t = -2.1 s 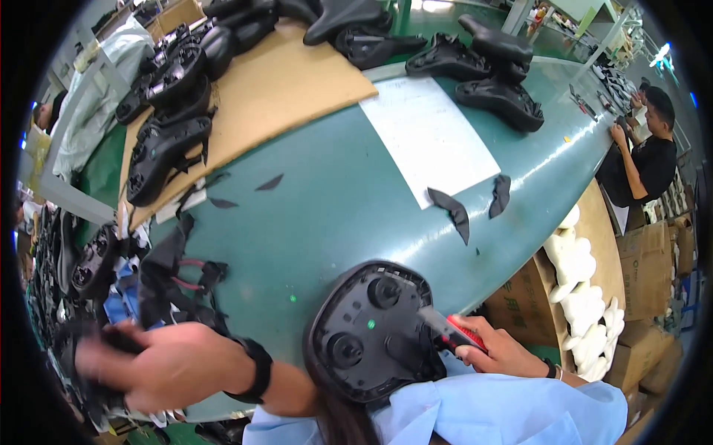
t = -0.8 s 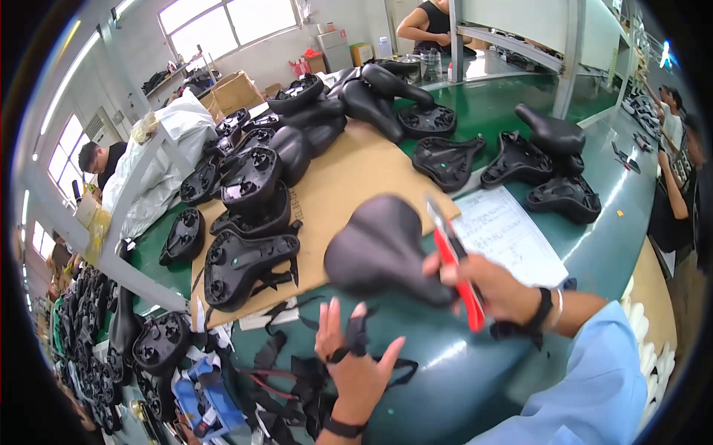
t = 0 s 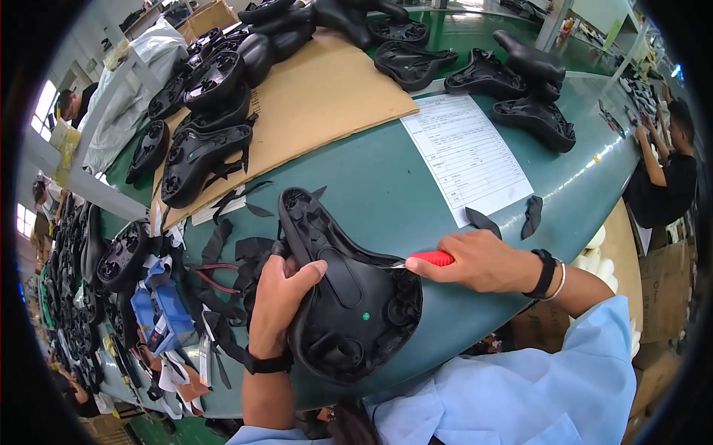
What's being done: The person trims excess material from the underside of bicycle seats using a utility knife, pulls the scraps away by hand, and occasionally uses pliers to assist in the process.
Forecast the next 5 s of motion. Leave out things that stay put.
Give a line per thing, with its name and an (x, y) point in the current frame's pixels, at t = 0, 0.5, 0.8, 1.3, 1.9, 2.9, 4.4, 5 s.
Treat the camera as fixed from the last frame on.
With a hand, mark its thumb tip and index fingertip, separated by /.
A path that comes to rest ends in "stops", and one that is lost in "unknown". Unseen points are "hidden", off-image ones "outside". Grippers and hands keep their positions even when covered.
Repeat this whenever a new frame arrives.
red utility knife: (429, 260) (467, 296) (432, 224) (444, 292) (413, 282) (463, 291) (474, 341) (467, 347)
black bicycle seat: (351, 298) (346, 326) (355, 333) (360, 341) (361, 321) (384, 333) (399, 345) (391, 352)
black cover trim strip: hidden hidden (417, 258) (322, 295) (319, 265) (267, 265) (253, 334) (209, 365)
left hand: (321, 262)/(308, 267) (308, 311)/(304, 308) (311, 336)/(288, 326) (363, 307)/(354, 320) (350, 286)/(339, 277) (304, 316)/(294, 282) (223, 305)/(253, 305) (157, 337)/(187, 336)
right hand: (450, 272)/(414, 264) (455, 324)/(456, 279) (435, 247)/(433, 202) (438, 322)/(430, 271) (424, 300)/(405, 266) (478, 306)/(450, 284) (475, 361)/(466, 327) (470, 365)/(458, 334)

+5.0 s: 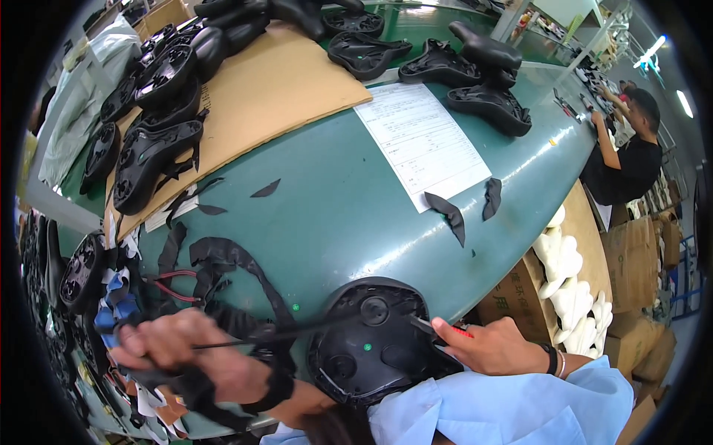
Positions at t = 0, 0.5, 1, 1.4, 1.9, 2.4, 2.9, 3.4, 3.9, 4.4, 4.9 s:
red utility knife: (446, 330) (423, 299) (427, 325) (472, 244) (501, 252) (579, 281) (570, 261) (537, 126) (452, 275) (463, 224) (417, 275)
black bicycle seat: (371, 343) (365, 339) (354, 346) (155, 197) hidden hidden hidden (127, 90) stops
black bicycle seat: (492, 109) (492, 109) (492, 109) (492, 109) (492, 109) (492, 109) (492, 109) (503, 108) (453, 192) (389, 246) (341, 320)
black cover trim strip: (184, 378) (205, 365) (167, 397) (159, 298) (396, 356) hidden hidden hidden hidden hidden hidden
left hand: (125, 352)/(156, 347) (173, 352)/(190, 335) (165, 372)/(159, 360) (170, 288)/(183, 282) (398, 365)/(383, 351) (388, 351)/(376, 340) (345, 360)/(338, 352) (334, 367)/(332, 356) (311, 265)/(311, 258) (353, 219)/(352, 218) (306, 271)/(306, 283)
right hand: (451, 348)/(435, 318) (439, 324)/(420, 292) (438, 340)/(422, 306) (456, 265)/(464, 237) (487, 272)/(497, 244) (568, 288)/(572, 276) (560, 264)/(565, 251) (528, 116)/(527, 113) (446, 294)/(434, 287) (455, 247)/(450, 222) (441, 289)/(407, 284)

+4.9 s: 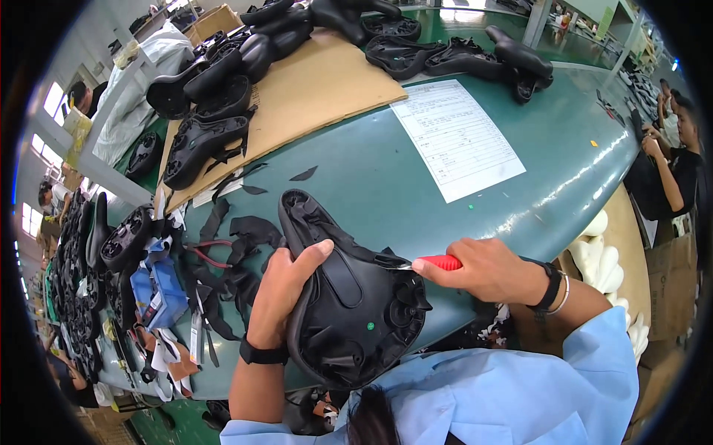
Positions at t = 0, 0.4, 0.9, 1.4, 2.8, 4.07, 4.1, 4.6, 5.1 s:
red utility knife: (432, 264) (448, 325) (439, 224) (431, 284) (246, 355) (221, 353) (220, 353) (213, 366) (207, 364)
red-handled pliers: (207, 251) (207, 251) (207, 251) (207, 251) (205, 250) (229, 307) (229, 307) (211, 309) (203, 253)
black bicycle seat: (354, 303) (359, 328) (363, 328) (365, 335) (359, 316) stops
black cover trim strip: hidden hidden (411, 264) (354, 288) hidden hidden hidden hidden hidden
left hand: (320, 244)/(322, 259) (308, 287)/(308, 300) (297, 319)/(275, 316) (389, 303)/(364, 316) (235, 351)/(242, 333) (211, 353)/(227, 337) (211, 353)/(227, 337) (201, 363)/(215, 349) (189, 362)/(204, 341)
right hand: (458, 282)/(419, 270) (453, 347)/(446, 311) (422, 254)/(423, 208) (452, 302)/(428, 267) (227, 265)/(228, 242) (238, 321)/(235, 308) (238, 321)/(235, 308) (206, 321)/(229, 328) (197, 281)/(192, 252)

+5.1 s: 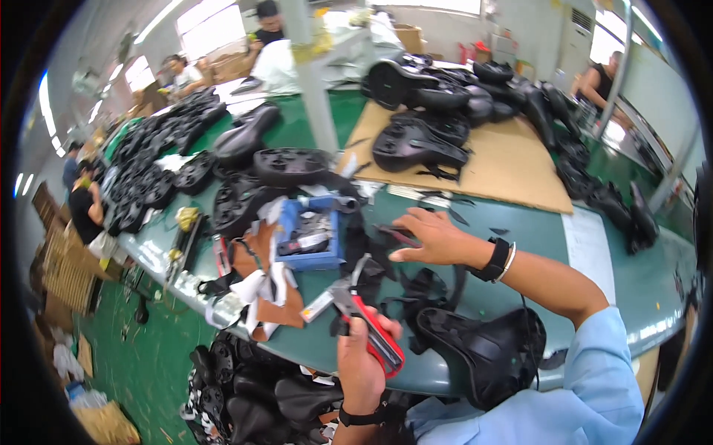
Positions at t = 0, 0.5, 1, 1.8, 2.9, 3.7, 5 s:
red utility knife: (370, 330) (587, 279) (560, 344) (552, 320) (563, 345) (549, 399) (616, 219)
red-handled pliers: (401, 236) (422, 241) stops
black bicycle seat: (488, 350) (488, 357) (476, 361) (497, 329) (500, 367) (534, 367) (379, 80)
black cover trim strip: hidden (495, 312) (514, 323) (515, 290) (515, 291) (461, 274) (473, 275)
left hand: (355, 319)/(377, 308) (515, 325)/(493, 326) (528, 339)/(520, 342) (514, 313)/(508, 304) (516, 320)/(503, 307) (462, 230)/(475, 258) (490, 243)/(495, 236)
right hand: (393, 255)/(394, 229) (590, 277)/(574, 269) (552, 358)/(557, 332) (555, 340)/(557, 312) (573, 366)/(568, 336) (543, 417)/(560, 387) (616, 213)/(616, 216)

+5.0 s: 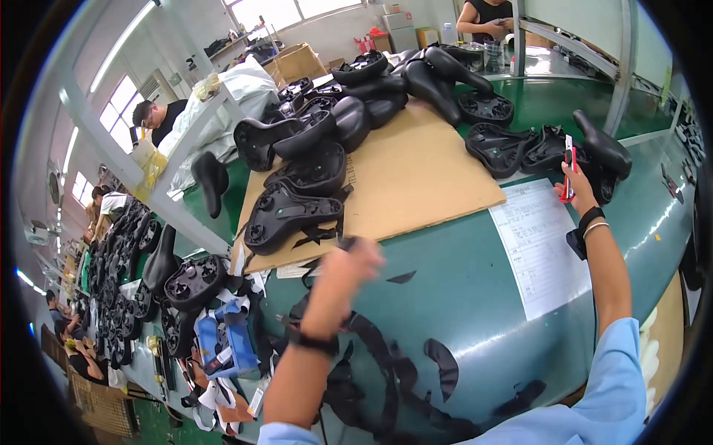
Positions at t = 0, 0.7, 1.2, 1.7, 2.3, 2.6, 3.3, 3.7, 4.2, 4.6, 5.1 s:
red utility knife: (568, 169) (574, 168) (576, 176) (521, 296) (496, 366) (500, 385) (509, 336) (505, 367) (491, 359) (487, 380) (497, 339)
black bicycle seat: (350, 122) (350, 116) (344, 127) (452, 353) (417, 391) (417, 396) (421, 412) (433, 394) (442, 400) (419, 370) (472, 415)
black cover trim strip: hidden hidden hidden hidden hidden hidden (477, 368) (424, 363) (412, 380) (358, 318) (391, 406)
left hand: (383, 310)/(393, 293) (369, 152)/(363, 135) (315, 135)/(307, 123) (453, 336)/(458, 308) (397, 349)/(390, 347) (396, 359)/(387, 354) (395, 408)/(377, 387) (442, 380)/(440, 380) (429, 385)/(423, 372) (379, 313)/(368, 318) (408, 421)/(419, 420)
right hand: (566, 164)/(568, 163) (571, 160)/(573, 161) (571, 171)/(573, 171) (518, 305)/(510, 297) (508, 373)/(483, 362) (507, 402)/(485, 384) (497, 363)/(508, 321) (515, 384)/(508, 358) (501, 375)/(493, 348) (494, 397)/(489, 372) (506, 350)/(480, 352)

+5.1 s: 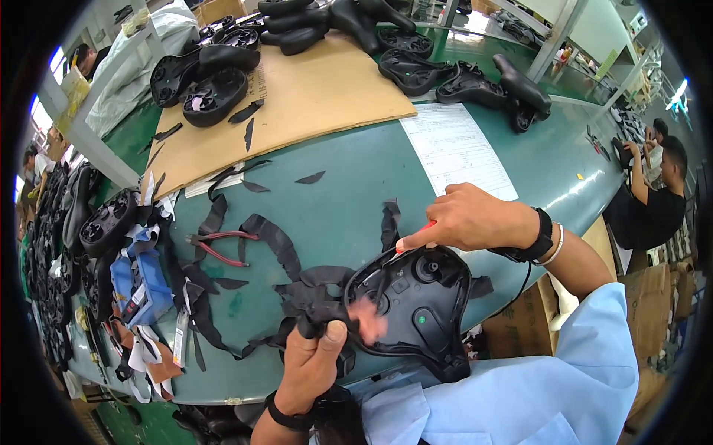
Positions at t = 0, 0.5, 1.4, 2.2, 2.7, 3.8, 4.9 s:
red utility knife: (421, 234) (477, 267) (475, 291) (470, 97) (429, 266) (435, 287) (434, 257)
black bicycle seat: (472, 87) (472, 87) hidden (481, 89) (408, 209) (344, 301) (359, 306)
black cover trim strip: (314, 303) (265, 215) (247, 204) (277, 189) (315, 194) stops
left hand: (338, 323)/(351, 323) (310, 253)/(275, 256) (280, 208)/(234, 208) (274, 180)/(281, 190) (371, 236)/(352, 219) (312, 254)/(300, 267) (371, 281)/(364, 279)
right hand: (432, 246)/(404, 248) (488, 286)/(464, 260) (456, 324)/(480, 270) (460, 96)/(465, 93) (427, 284)/(411, 265) (452, 306)/(419, 284) (430, 279)/(428, 232)

